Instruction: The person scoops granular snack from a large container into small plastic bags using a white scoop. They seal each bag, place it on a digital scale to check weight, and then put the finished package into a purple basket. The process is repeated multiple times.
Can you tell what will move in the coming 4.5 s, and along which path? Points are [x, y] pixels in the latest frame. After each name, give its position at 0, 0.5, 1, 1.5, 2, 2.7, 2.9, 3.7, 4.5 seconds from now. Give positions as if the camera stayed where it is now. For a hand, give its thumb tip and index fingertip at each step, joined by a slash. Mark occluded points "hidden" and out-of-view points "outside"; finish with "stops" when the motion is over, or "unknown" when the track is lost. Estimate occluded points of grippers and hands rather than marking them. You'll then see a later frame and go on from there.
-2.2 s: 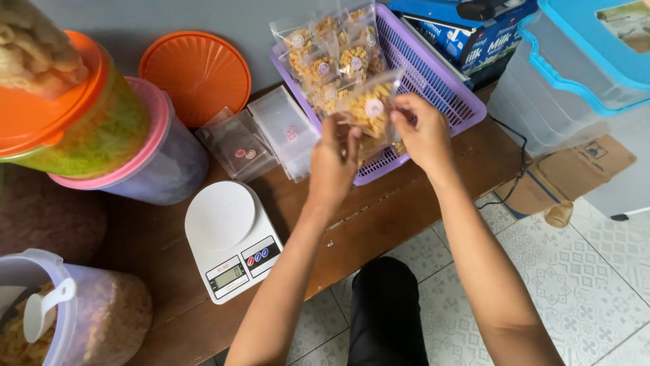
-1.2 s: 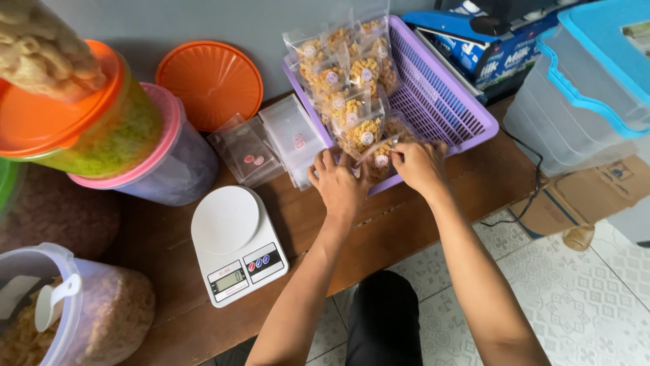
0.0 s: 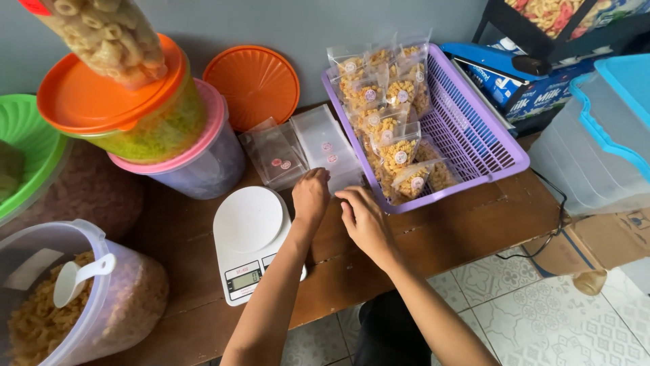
small clear plastic bag: [326, 147] [321, 149] [233, 251] [127, 351] [119, 357] outside outside outside outside
left hand: [327, 177]/[328, 175] [317, 190]/[323, 189] [232, 283]/[227, 272] outside/[149, 360] outside outside outside outside/[65, 364] outside/[177, 332]
right hand: [344, 203]/[335, 195] [337, 195]/[328, 190] [247, 277]/[244, 280] outside outside outside outside outside outside

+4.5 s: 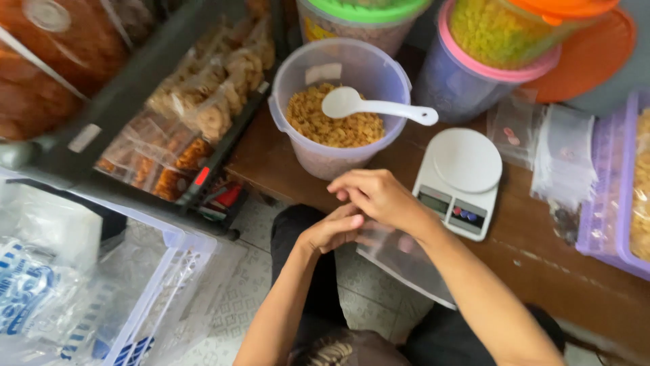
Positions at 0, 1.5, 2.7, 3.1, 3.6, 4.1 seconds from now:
small clear plastic bag: [398, 256] [339, 217] [325, 194] [325, 193] [322, 191] [324, 185]
white plastic scoop: [372, 107] [372, 107] [339, 93] [357, 127] [360, 124] [374, 120]
left hand: [362, 219]/[382, 200] [352, 241]/[353, 185] [349, 220]/[317, 167] [350, 217]/[316, 168] [351, 210]/[306, 164] [354, 197]/[297, 156]
right hand: [347, 187]/[331, 191] [354, 225]/[355, 226] [363, 101]/[355, 100] [391, 129]/[385, 128] [392, 126]/[384, 121] [412, 124]/[400, 117]

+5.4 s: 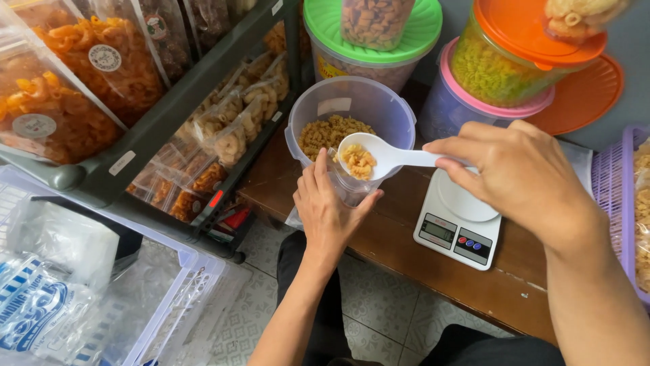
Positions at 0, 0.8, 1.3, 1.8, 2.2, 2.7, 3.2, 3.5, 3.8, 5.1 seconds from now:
small clear plastic bag: [345, 185] [339, 188] [338, 203] [340, 204] [339, 202] [338, 179] [344, 175] [348, 180] [340, 182] [332, 207]
white plastic scoop: [393, 157] [383, 123] [378, 135] [364, 153] [345, 145] [388, 127] [394, 142] [381, 155] [384, 134] [375, 156]
left hand: [382, 191]/[322, 152] [371, 198]/[312, 158] [368, 213]/[315, 174] [369, 213]/[315, 172] [369, 211]/[313, 170] [372, 185]/[314, 145] [376, 180]/[323, 140] [381, 183]/[324, 145] [372, 192]/[314, 155] [362, 215]/[308, 177]
right hand: [444, 164]/[429, 147] [415, 134]/[411, 126] [392, 138]/[398, 147] [390, 155]/[389, 154] [373, 153]/[367, 149] [426, 135]/[417, 127] [438, 150]/[423, 137] [431, 177]/[417, 155] [432, 149]/[424, 132] [396, 158]/[399, 158]

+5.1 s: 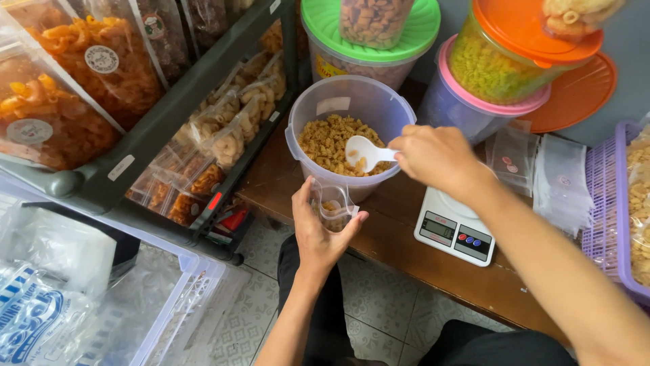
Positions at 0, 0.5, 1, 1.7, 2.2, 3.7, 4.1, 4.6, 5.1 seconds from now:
small clear plastic bag: [334, 207] [338, 205] [344, 181] [348, 183] [332, 210] [339, 180] [345, 174] [351, 181] [341, 207]
white plastic scoop: [376, 155] [364, 155] [396, 128] [378, 158] [380, 133] [388, 131] [401, 136] [384, 160] [384, 130]
left hand: [365, 215]/[309, 177] [369, 215]/[313, 177] [376, 190]/[320, 149] [376, 188]/[323, 150] [368, 220]/[308, 182] [372, 188]/[313, 149] [376, 180]/[323, 140] [383, 187]/[324, 148] [373, 216]/[320, 177]
right hand: [396, 156]/[400, 157] [392, 156]/[388, 153] [432, 136]/[426, 125] [422, 171]/[419, 165] [409, 147]/[406, 142] [424, 138]/[415, 131] [448, 139]/[431, 134] [453, 178]/[428, 167] [415, 143]/[415, 142]

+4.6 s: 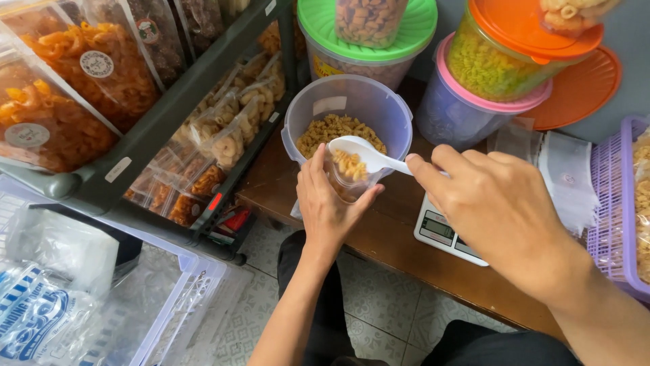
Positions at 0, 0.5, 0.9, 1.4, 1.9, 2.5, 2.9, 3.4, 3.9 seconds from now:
small clear plastic bag: [348, 181] [339, 207] [331, 207] [319, 203] [335, 201] [335, 206] [334, 214] [333, 220] [331, 213]
white plastic scoop: [378, 160] [381, 130] [376, 136] [352, 138] stops
left hand: [381, 186]/[321, 148] [372, 216]/[317, 177] [364, 210]/[313, 170] [352, 204]/[295, 178] [359, 209]/[325, 163] [359, 229]/[327, 171] [339, 203]/[332, 194] [358, 261]/[332, 179] [364, 236]/[317, 198]
right hand: [449, 177]/[423, 166] [413, 143]/[413, 141] [394, 141]/[403, 144] [359, 237]/[354, 234] [339, 272]/[334, 208] [334, 248]/[346, 208] [332, 245]/[339, 205] [329, 259]/[335, 211] [363, 157]/[357, 154]

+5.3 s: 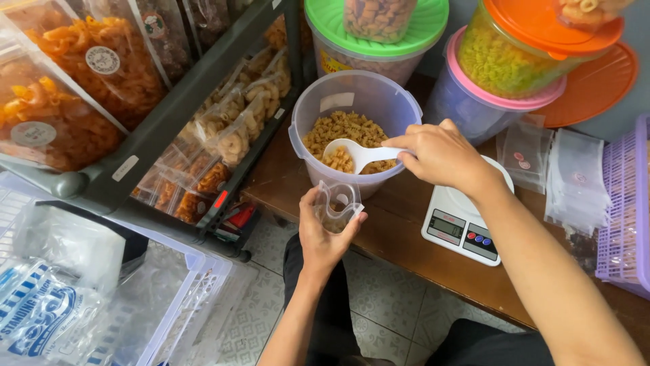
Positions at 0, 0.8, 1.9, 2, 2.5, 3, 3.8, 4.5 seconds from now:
small clear plastic bag: [338, 205] [351, 165] [347, 175] [345, 173] [319, 213] [314, 208] [347, 170] [347, 181]
white plastic scoop: [364, 156] [422, 107] [396, 117] [396, 108] [392, 133] [380, 158] [404, 122] [385, 154]
left hand: [367, 217]/[322, 188] [382, 171]/[329, 138] [377, 184]/[323, 152] [375, 183]/[321, 149] [281, 188]/[304, 170] [294, 195]/[293, 167] [379, 180]/[323, 146] [376, 182]/[320, 155]
right hand: [402, 156]/[388, 148] [470, 121]/[454, 101] [449, 126]/[426, 108] [439, 117]/[423, 101] [407, 131]/[408, 138] [411, 152]/[400, 151] [443, 132]/[430, 120] [447, 160]/[418, 148]

